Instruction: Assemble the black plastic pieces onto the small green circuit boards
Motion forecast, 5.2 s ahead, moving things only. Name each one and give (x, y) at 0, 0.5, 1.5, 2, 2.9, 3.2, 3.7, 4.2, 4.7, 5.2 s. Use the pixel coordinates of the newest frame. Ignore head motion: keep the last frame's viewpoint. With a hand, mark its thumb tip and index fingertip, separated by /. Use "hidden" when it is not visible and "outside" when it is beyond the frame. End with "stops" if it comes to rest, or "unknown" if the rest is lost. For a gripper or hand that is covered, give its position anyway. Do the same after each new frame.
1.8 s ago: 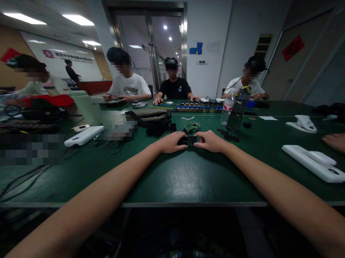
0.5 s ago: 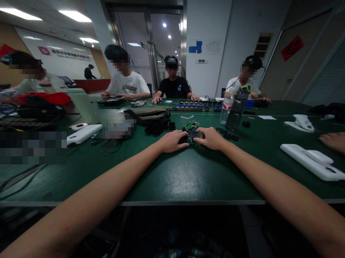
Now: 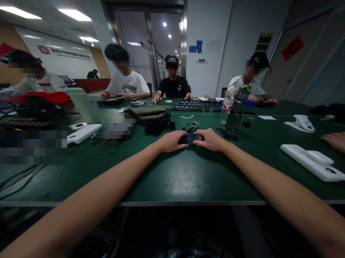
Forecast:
left hand: (188, 146)/(187, 137) (187, 145)/(187, 137) (189, 142)/(189, 133) stops

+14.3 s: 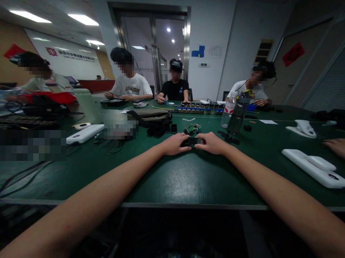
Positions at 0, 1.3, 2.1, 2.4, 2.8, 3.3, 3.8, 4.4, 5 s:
left hand: (191, 149)/(190, 142) (189, 146)/(187, 141) (189, 147)/(187, 142) (189, 147)/(187, 142) (188, 148)/(188, 140) (180, 147)/(183, 142) (185, 148)/(184, 142) (187, 149)/(184, 142) (189, 150)/(186, 143)
right hand: (195, 147)/(194, 143) (194, 144)/(195, 141) (194, 146)/(194, 142) (194, 146)/(194, 142) (195, 144)/(195, 140) (195, 144)/(195, 139) (196, 144)/(195, 141) (196, 144)/(196, 142) (194, 139)/(195, 138)

